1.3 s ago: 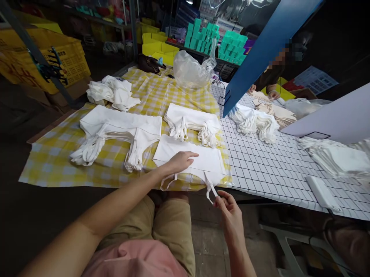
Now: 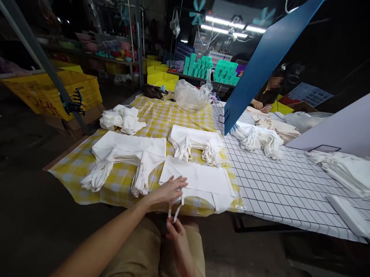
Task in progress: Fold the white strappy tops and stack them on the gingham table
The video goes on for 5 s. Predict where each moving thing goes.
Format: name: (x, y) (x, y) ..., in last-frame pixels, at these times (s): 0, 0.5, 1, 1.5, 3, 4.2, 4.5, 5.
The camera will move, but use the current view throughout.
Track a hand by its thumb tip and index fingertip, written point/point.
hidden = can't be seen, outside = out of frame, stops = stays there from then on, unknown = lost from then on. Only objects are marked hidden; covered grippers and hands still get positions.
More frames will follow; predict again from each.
white strappy top: (197, 182) (195, 181) (204, 174) (201, 173) (195, 185) (193, 182) stops
left hand: (180, 191)/(189, 185) (172, 162)/(172, 159) (177, 150)/(173, 150) (166, 181)/(175, 183) (167, 164)/(170, 156) (207, 204)/(216, 197) stops
right hand: (168, 223)/(167, 221) (225, 171)/(230, 173) (244, 168)/(241, 170) (242, 187)/(238, 186) (226, 173)/(227, 173) (217, 215)/(215, 214) (222, 223)/(222, 228) (229, 260)/(227, 258)

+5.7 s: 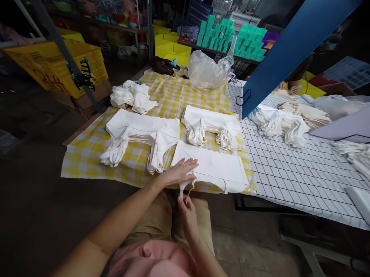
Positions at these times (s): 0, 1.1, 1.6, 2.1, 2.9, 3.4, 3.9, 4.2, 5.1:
white strappy top: (209, 167) (211, 167) (212, 167) (208, 166) (236, 130) (213, 175) (213, 173) (235, 177) (210, 168)
left hand: (195, 177)/(201, 167) (188, 178)/(201, 168) (190, 175)/(200, 165) (184, 147)/(177, 144) (194, 110)/(190, 112) (172, 176)/(178, 182) unknown
right hand: (179, 197)/(177, 197) (181, 224)/(177, 216) (193, 218)/(192, 210) (241, 162)/(243, 163) (289, 136)/(285, 137) (251, 189)/(245, 188) (258, 187)/(252, 187) (306, 175)/(295, 175) (223, 190)/(229, 186)

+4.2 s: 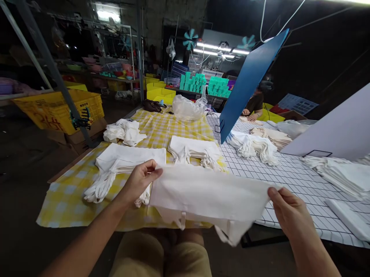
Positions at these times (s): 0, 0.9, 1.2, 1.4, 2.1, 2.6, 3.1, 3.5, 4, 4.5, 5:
white strappy top: (209, 197) (196, 193) (197, 193) (196, 193) (196, 194) (196, 193) (197, 194) (196, 194) (198, 194) (192, 193) (193, 178)
left hand: (163, 171)/(156, 177) (177, 222)/(174, 217) (184, 218)/(182, 216) (176, 214)/(178, 213) (171, 176)/(176, 180) (174, 180)/(176, 180) (173, 190)/(172, 190) (174, 195)/(172, 196) (170, 196)/(170, 192) (169, 176)/(166, 175) (157, 162)/(154, 168)
right hand: (265, 189)/(260, 190) (211, 217)/(217, 211) (212, 213)/(221, 207) (215, 215)/(218, 207) (215, 190)/(213, 193) (216, 192)/(218, 190) (226, 207)/(228, 205) (226, 206)/(227, 205) (234, 203)/(232, 204) (224, 191)/(225, 192) (224, 178)/(221, 177)

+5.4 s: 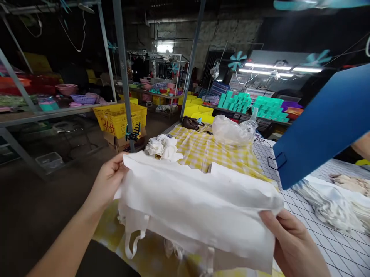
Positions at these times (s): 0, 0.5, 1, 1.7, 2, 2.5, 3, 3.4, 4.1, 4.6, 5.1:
white strappy top: (194, 212) (172, 185) (172, 185) (172, 182) (170, 182) (171, 180) (167, 179) stops
white strappy top: (243, 178) (243, 178) (243, 178) (243, 178) (243, 178) (243, 178) (243, 178) (240, 182) (240, 183) (241, 183) (263, 178)
left hand: (137, 161)/(139, 159) (149, 159)/(150, 160) (154, 163)/(153, 154) (177, 190)/(182, 183) (181, 196)/(188, 189) (183, 193)/(188, 189) (211, 171)/(209, 167) (217, 168)/(215, 166) (217, 166)/(217, 163) (218, 168)/(217, 165) (229, 155)/(226, 157)
right hand: (257, 207)/(242, 199) (201, 180)/(203, 188) (202, 183)/(205, 181) (187, 220)/(188, 218) (192, 231)/(190, 232) (174, 260)/(172, 239) (285, 200)/(287, 197) (276, 191)/(273, 190) (277, 191)/(270, 189) (275, 190)/(269, 191) (318, 186)/(315, 190)

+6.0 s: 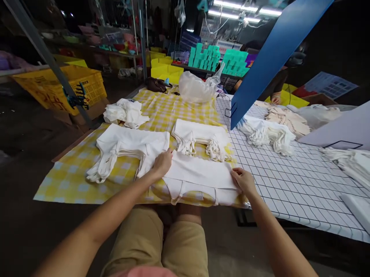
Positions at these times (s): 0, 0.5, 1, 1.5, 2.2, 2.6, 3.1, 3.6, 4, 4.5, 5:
left hand: (171, 155)/(172, 154) (177, 181)/(188, 175) (174, 186)/(189, 177) (174, 185)/(189, 177) (212, 193)/(222, 188) (213, 198)/(221, 189) (212, 201)/(222, 188) (211, 201)/(221, 187) unknown
right hand: (231, 168)/(233, 171) (211, 212)/(210, 209) (176, 208)/(173, 211) (170, 235)/(165, 234) unknown

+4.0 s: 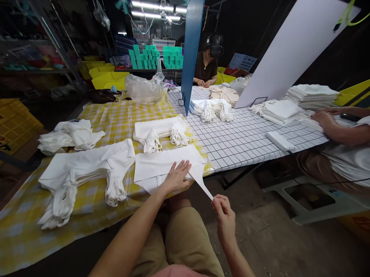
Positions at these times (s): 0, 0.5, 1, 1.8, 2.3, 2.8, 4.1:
right hand: (214, 199)/(212, 206) (215, 199)/(211, 204) (211, 202)/(210, 208) (169, 204)/(169, 196) (157, 208)/(158, 205) (156, 220)/(154, 228) (209, 203)/(207, 210)

